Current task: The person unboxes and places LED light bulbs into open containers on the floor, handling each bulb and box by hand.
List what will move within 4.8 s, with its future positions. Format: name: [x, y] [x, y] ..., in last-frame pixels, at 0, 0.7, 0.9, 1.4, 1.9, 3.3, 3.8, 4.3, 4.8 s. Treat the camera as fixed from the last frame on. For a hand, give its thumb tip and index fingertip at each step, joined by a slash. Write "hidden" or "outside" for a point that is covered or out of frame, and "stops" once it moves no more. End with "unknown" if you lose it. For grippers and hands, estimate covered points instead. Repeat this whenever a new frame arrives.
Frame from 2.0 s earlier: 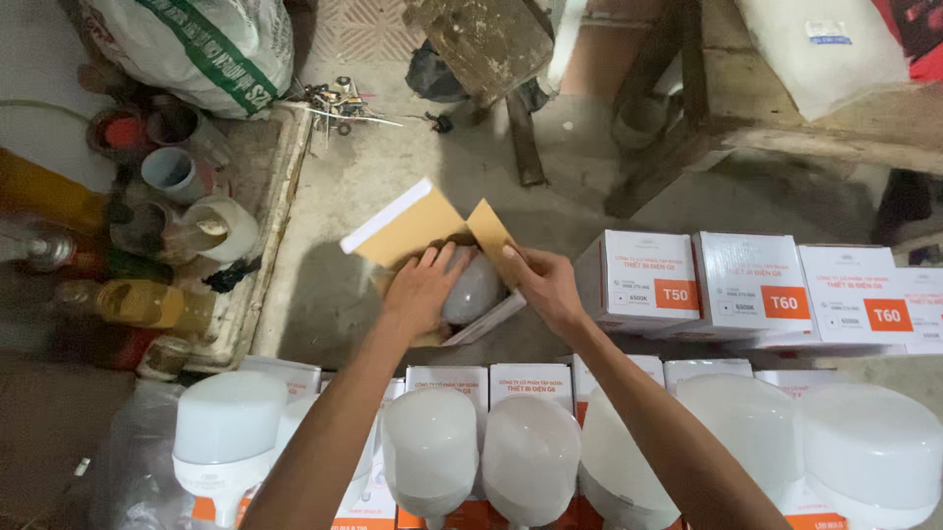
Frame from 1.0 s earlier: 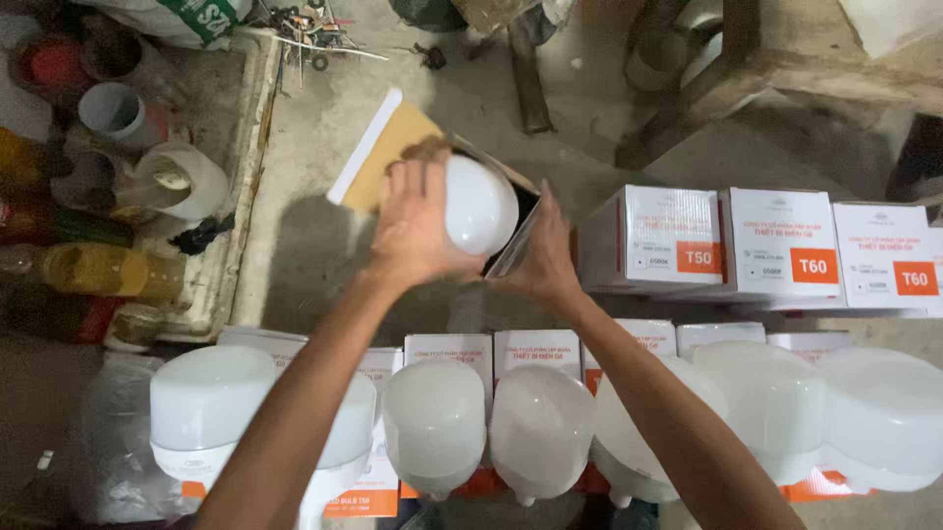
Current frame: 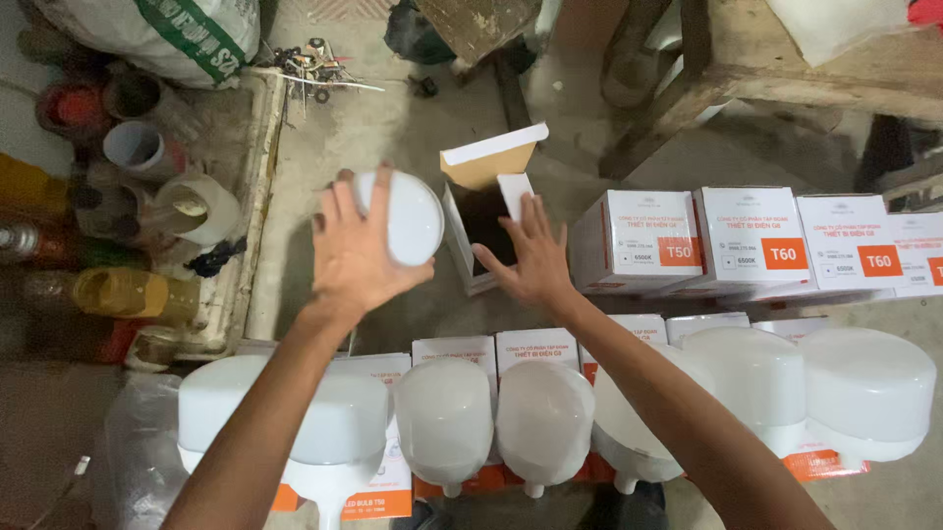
white and orange T50 bulb box: [489, 221] [496, 230] [494, 244] [490, 236] [493, 233] [419, 266] [400, 264] [355, 276] [333, 297]
white LED bulb: [395, 221] [392, 256] [390, 257] [399, 262] [392, 277] [289, 281] [259, 253] [221, 256] [179, 253]
left hand: [424, 272]/[382, 162] [407, 288]/[467, 245] [406, 289]/[463, 245] [402, 307]/[446, 251] [386, 316]/[461, 250] [315, 335]/[350, 243] [313, 298]/[282, 202] [293, 291]/[225, 206] [261, 276]/[152, 207]
right hand: [482, 255]/[505, 220] [514, 186]/[547, 113] [510, 239]/[517, 190] [516, 266]/[498, 230] [521, 279]/[503, 236] [425, 291]/[430, 218] [442, 264]/[491, 225] [394, 296]/[432, 232] [384, 321]/[417, 255]

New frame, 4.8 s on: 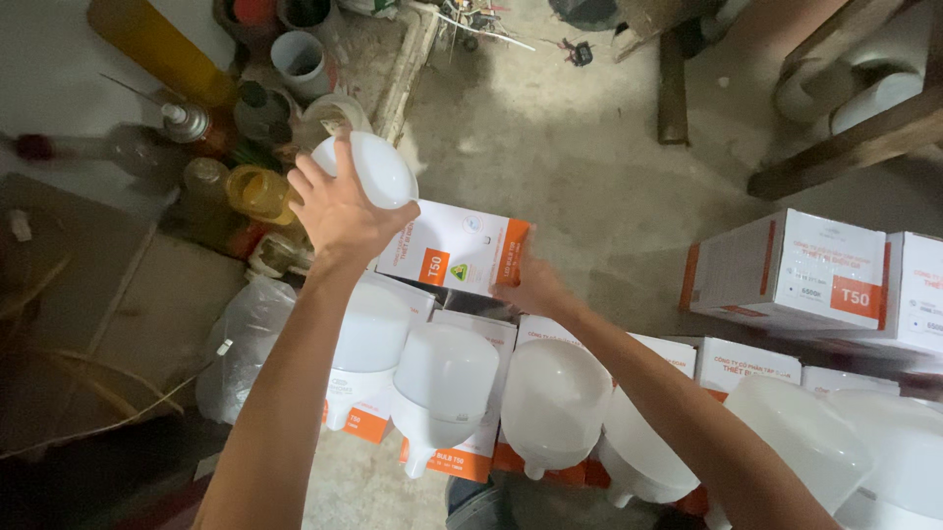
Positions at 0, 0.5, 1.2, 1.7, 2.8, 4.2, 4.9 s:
white and orange T50 bulb box: [457, 252] [481, 260] stops
white LED bulb: [365, 177] [402, 197] [445, 230] [461, 228] [478, 238] stops
white and orange T50 bulb box: [796, 271] [796, 271] [796, 271] [796, 271] [794, 272] [671, 235] [654, 231]
left hand: [409, 215]/[337, 125] [397, 187]/[336, 153] [444, 216]/[400, 171] [468, 234]/[437, 171] [774, 337]/[817, 255] [686, 260]/[642, 190] [639, 251]/[611, 246]
right hand: [497, 287]/[543, 230] [517, 245]/[545, 222] [470, 277]/[485, 191] [500, 289]/[505, 205] [831, 357]/[879, 283] [735, 271]/[725, 263] [747, 222]/[739, 230]

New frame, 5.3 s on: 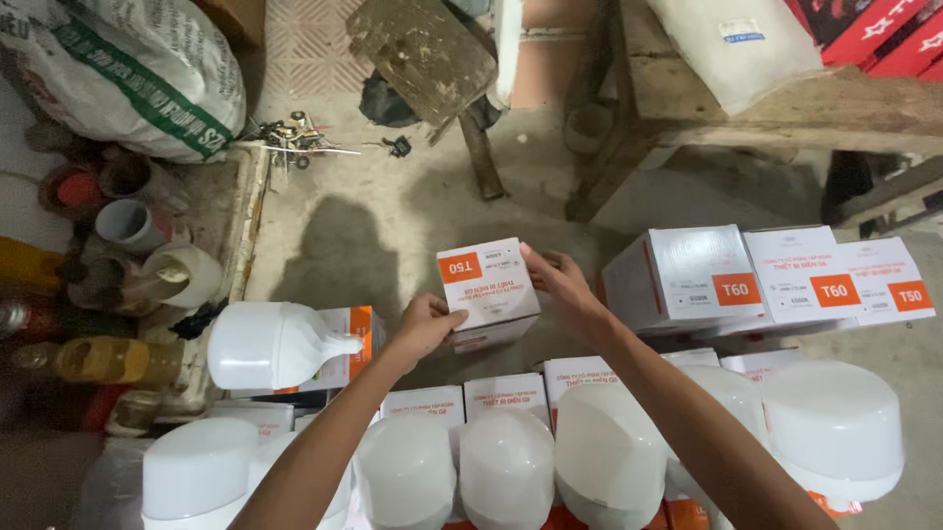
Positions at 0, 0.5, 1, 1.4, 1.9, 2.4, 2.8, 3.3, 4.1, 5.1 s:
white and orange T50 bulb box: [488, 290] [479, 285] [475, 285] [490, 274] [487, 258] [474, 289] [462, 285] [457, 278] [505, 252] [518, 271]
white LED bulb: hidden hidden hidden hidden hidden [491, 297] [471, 279] [469, 288] [489, 253] [423, 246]
left hand: [463, 314]/[448, 313] [452, 300]/[435, 295] [442, 301]/[431, 296] [450, 262]/[451, 262] [475, 257]/[475, 246] [472, 309]/[452, 292] [471, 315]/[435, 225] [468, 314]/[438, 249] [499, 318]/[445, 211] [454, 282]/[383, 198]
right hand: [529, 249]/[532, 254] [513, 251]/[524, 252] [520, 244]/[513, 254] [550, 227]/[521, 246] [503, 291]/[519, 250] [535, 262]/[545, 265] [512, 315]/[523, 280] [462, 350]/[505, 245] [517, 324]/[574, 227] [529, 254]/[597, 176]

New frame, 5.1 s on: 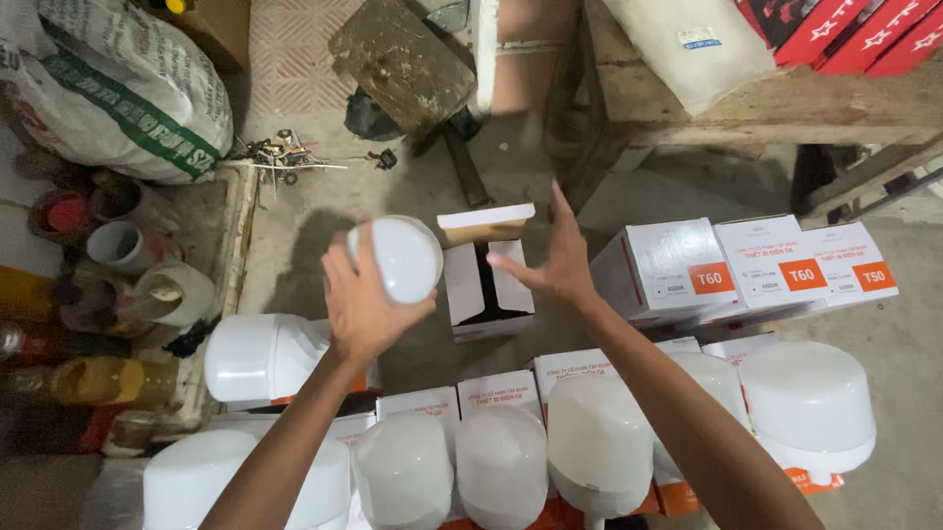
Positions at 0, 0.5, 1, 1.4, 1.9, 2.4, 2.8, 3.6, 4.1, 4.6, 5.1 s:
white and orange T50 bulb box: [488, 280] [482, 293] [486, 286] [482, 288] [479, 279] [496, 291] [444, 308] [430, 328] [428, 324] [424, 333] [457, 334]
white LED bulb: [398, 261] [391, 297] [400, 304] [396, 298] [382, 299] [356, 288] [350, 290] [348, 284] [355, 270] [390, 293] [426, 326]
left hand: [430, 294]/[357, 217] [407, 337]/[444, 291] [410, 334]/[448, 298] [399, 342]/[441, 287] [397, 348]/[417, 276] [380, 338]/[391, 263] [371, 342]/[384, 265] [383, 326]/[363, 246] [392, 307]/[333, 233] [392, 291]/[347, 258] [416, 311]/[389, 310]
right hand: [500, 263]/[559, 187] [507, 297]/[501, 278] [516, 315]/[475, 291] [491, 334]/[474, 290] [449, 322]/[482, 261] [488, 354]/[473, 323] [444, 331]/[440, 275] [483, 355]/[468, 311] [499, 367]/[480, 304] [486, 359]/[471, 310] [449, 323]/[467, 299]

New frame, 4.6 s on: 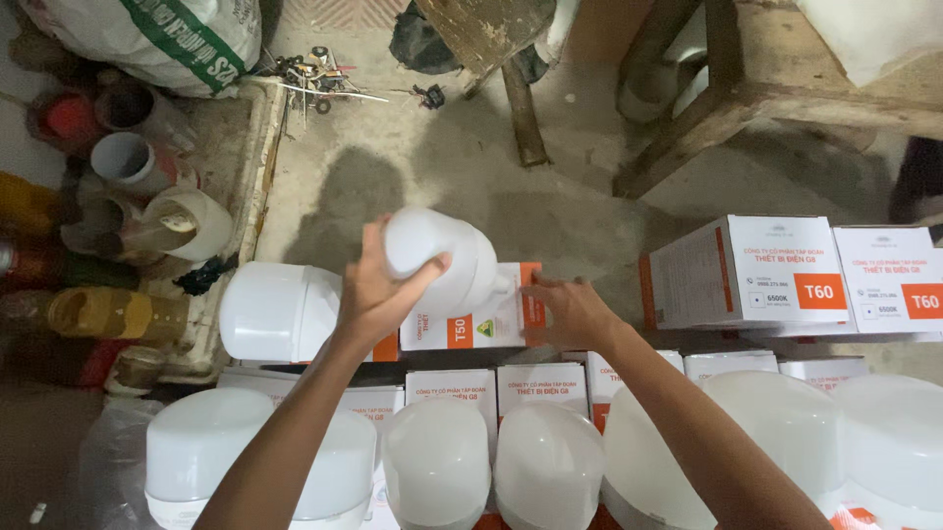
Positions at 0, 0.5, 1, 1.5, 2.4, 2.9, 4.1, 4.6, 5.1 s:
white and orange T50 bulb box: [474, 312] [521, 320] stops
white LED bulb: [439, 261] [471, 299] [468, 316] [470, 325] [472, 339] stops
white and orange T60 bulb box: [757, 274] [757, 274] [757, 274] [757, 274] [795, 281] [760, 279] [695, 265] [660, 257] [643, 252]
left hand: [446, 260]/[391, 212] [465, 284]/[428, 275] [489, 330]/[468, 261] [494, 335]/[478, 267] [625, 314]/[624, 245] [728, 338]/[741, 231] [655, 264]/[638, 229] [615, 225]/[587, 223] [588, 260]/[562, 252]
right hand: [529, 341]/[518, 284] [497, 300]/[516, 271] [488, 362]/[485, 269] [512, 362]/[509, 265] [660, 269]/[684, 268] [778, 292]/[798, 304] [676, 252]/[700, 281] [650, 260]/[688, 236] [677, 245]/[689, 243]

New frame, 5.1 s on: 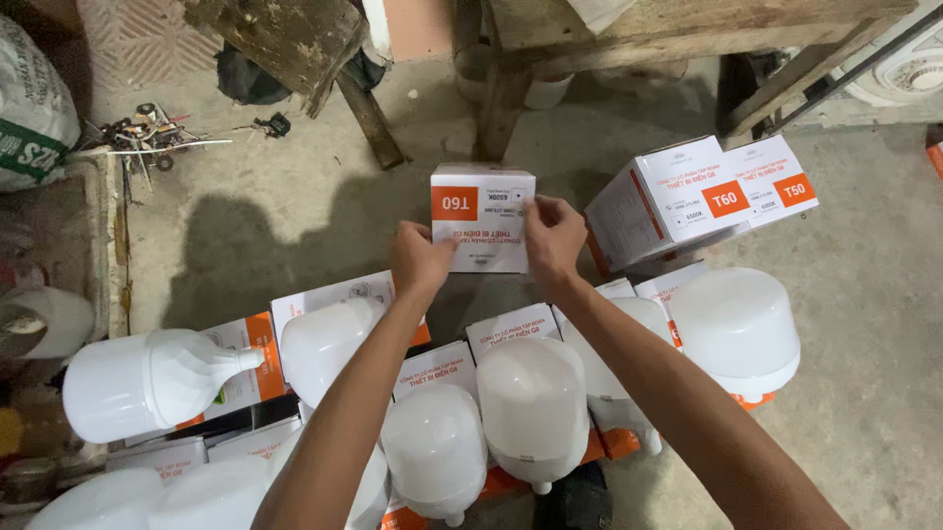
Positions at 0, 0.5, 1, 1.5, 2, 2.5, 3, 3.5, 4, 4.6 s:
left hand: [453, 240]/[429, 239] [463, 254]/[432, 248] [448, 246]/[431, 234] [460, 246]/[451, 216] [455, 232]/[429, 197] [389, 193]/[394, 162] [453, 184]/[392, 136] [476, 247]/[473, 227] [461, 285]/[469, 197] [490, 278]/[469, 162]
right hand: [519, 206]/[534, 200] [533, 195]/[528, 193] [522, 185]/[522, 200] [526, 196]/[535, 199] [528, 191]/[539, 198] [543, 174]/[498, 197] [483, 273]/[511, 225] [523, 209]/[525, 222] [542, 191]/[556, 207] [510, 270]/[554, 194]

